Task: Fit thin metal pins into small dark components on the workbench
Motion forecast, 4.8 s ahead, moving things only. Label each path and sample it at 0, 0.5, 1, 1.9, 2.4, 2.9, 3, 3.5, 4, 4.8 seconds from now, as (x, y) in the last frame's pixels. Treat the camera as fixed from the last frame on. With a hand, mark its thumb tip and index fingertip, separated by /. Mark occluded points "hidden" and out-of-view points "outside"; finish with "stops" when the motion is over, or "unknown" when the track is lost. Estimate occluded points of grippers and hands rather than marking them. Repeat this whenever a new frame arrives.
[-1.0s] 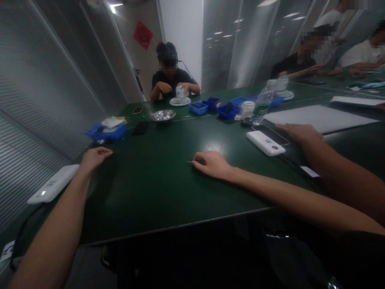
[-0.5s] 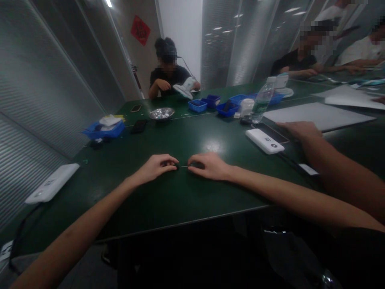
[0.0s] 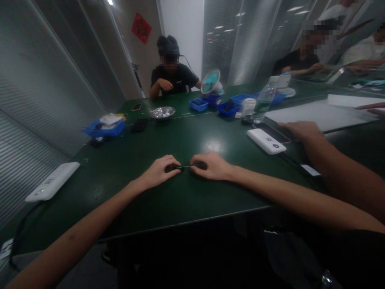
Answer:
small dark component: (181, 169) (183, 171) (183, 169) (117, 152) stops
left hand: (180, 171)/(182, 168) (182, 173)/(184, 171) (182, 174)/(185, 170) (109, 151)/(109, 146) (112, 159)/(110, 157) (114, 150)/(112, 148) unknown

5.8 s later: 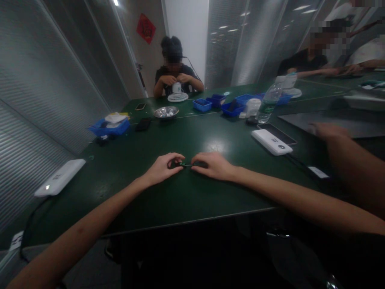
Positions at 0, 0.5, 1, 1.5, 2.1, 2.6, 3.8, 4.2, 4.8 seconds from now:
small dark component: (182, 165) (184, 168) (186, 167) (184, 164) (191, 171) (136, 146) (111, 150) stops
thin metal pin: (188, 165) (189, 166) (189, 166) (190, 158) (196, 153) stops
left hand: (182, 168)/(185, 161) (182, 169)/(185, 166) (185, 170)/(190, 168) (183, 170)/(187, 157) (188, 175)/(194, 174) (135, 149)/(137, 145) (104, 152)/(103, 149) (104, 152)/(101, 152) (105, 152)/(100, 154)
right hand: (194, 169)/(192, 165) (196, 168)/(194, 165) (193, 170)/(191, 167) (195, 160)/(195, 159) (199, 155)/(200, 154) stops

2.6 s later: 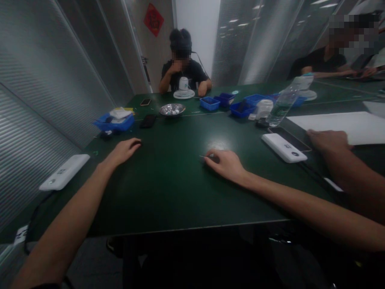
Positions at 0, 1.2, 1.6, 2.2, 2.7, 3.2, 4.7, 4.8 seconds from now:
small dark component: (140, 144) (115, 146) (115, 146) (115, 146) (115, 146) (115, 146) (131, 144) (148, 146)
left hand: (140, 147)/(142, 143) (108, 148)/(107, 145) (108, 148)/(105, 148) (109, 148)/(104, 150) (108, 145)/(106, 144) (116, 145)/(113, 144) (131, 146)/(128, 144) (149, 149)/(148, 146)

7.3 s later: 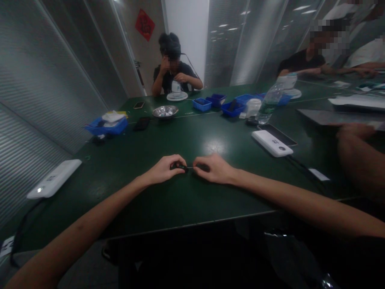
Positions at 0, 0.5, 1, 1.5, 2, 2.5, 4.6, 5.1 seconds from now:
small dark component: (185, 169) (186, 167) (164, 152) (112, 150) (111, 149) (111, 149) hidden (112, 149)
thin metal pin: (190, 167) (190, 163) (194, 160) stops
left hand: (185, 172)/(186, 168) (186, 173)/(190, 161) (162, 154)/(165, 152) (113, 151)/(109, 148) (104, 152)/(102, 150) (106, 147)/(104, 146) unknown
right hand: (196, 170)/(195, 169) (195, 166)/(193, 164) (199, 162)/(199, 161) stops

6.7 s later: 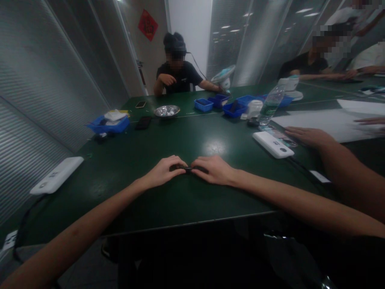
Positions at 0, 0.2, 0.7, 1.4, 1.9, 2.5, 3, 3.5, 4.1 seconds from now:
small dark component: (187, 170) (186, 169) (187, 172) (130, 146) (123, 145) (122, 147) (124, 146) (124, 144) (122, 142)
thin metal pin: (189, 168) (188, 166) (195, 157) stops
left hand: (185, 172)/(189, 170) (186, 174)/(189, 168) (185, 174)/(186, 171) (130, 148)/(129, 145) (112, 149)/(119, 144) (114, 146)/(112, 144) (122, 147)/(121, 145) (122, 145)/(121, 144) (125, 145)/(123, 142)
right hand: (194, 173)/(192, 170) (192, 172)/(189, 169) (199, 159)/(199, 159) stops

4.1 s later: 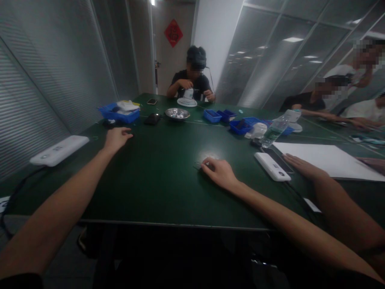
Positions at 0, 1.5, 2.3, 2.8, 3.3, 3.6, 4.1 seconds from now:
small dark component: (130, 132) (136, 137) (188, 172) (190, 173) (191, 175) (190, 172) (183, 169)
thin metal pin: (199, 164) (198, 164) (195, 172) (195, 172) (194, 175) (192, 171) (197, 166)
left hand: (132, 136)/(131, 132) (138, 139)/(139, 139) (187, 175)/(188, 172) (188, 175)/(189, 173) (191, 177)/(191, 176) (190, 178)/(192, 172) (179, 169)/(183, 167)
right hand: (203, 166)/(203, 166) (202, 167)/(202, 167) (202, 176)/(200, 173) (201, 176)/(198, 176) (198, 178)/(194, 176) (197, 175)/(194, 174) (201, 168)/(200, 169)

